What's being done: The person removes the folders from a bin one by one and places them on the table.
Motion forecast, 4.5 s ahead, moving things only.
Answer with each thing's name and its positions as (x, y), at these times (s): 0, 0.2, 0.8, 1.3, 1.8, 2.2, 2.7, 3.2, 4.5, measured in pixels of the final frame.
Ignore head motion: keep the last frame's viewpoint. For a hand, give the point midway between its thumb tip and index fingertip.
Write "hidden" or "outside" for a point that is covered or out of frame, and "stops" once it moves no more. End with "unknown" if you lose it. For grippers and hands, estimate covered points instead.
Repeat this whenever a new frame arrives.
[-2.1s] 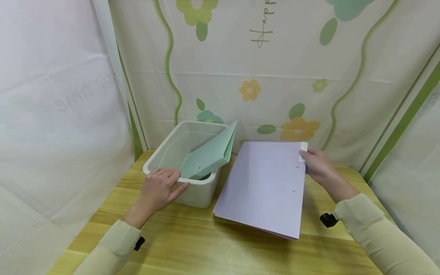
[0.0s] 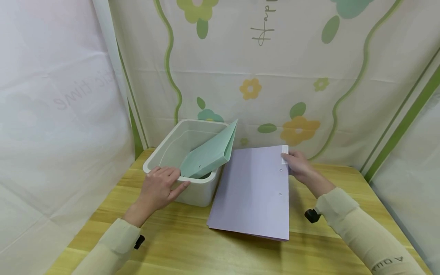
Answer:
right hand: (282, 155) (281, 156) (280, 157) (279, 159) (277, 162) (279, 164) (278, 169) (279, 174) (277, 169)

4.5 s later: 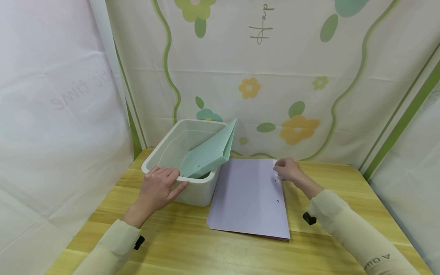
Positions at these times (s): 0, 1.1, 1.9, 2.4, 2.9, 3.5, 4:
right hand: (276, 168) (272, 164) (272, 162) (269, 162) (264, 163) (257, 163) (254, 163)

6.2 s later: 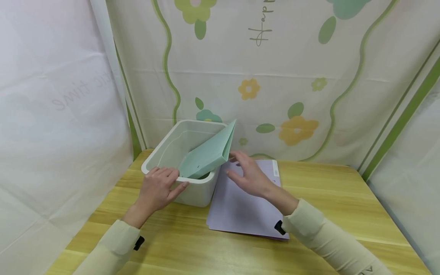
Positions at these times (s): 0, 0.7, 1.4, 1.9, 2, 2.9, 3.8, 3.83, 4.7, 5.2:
mint green folder: (208, 153) (205, 153) (204, 152) (204, 152) (203, 152) (202, 150) (202, 147) (202, 147) (204, 145) (206, 144)
right hand: (225, 164) (215, 159) (211, 153) (209, 149) (208, 149) (206, 148) (204, 145) (205, 144) (217, 135) (220, 134)

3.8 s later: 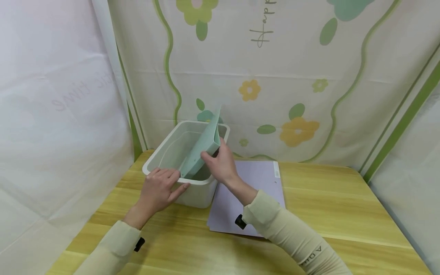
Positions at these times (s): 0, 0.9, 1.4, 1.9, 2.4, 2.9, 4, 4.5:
mint green folder: (203, 148) (205, 145) (207, 145) (206, 145) (207, 143) (207, 141) (210, 137) (213, 134)
right hand: (206, 145) (218, 136) (221, 135) (224, 134) (225, 133) (226, 130) (233, 124) (239, 120)

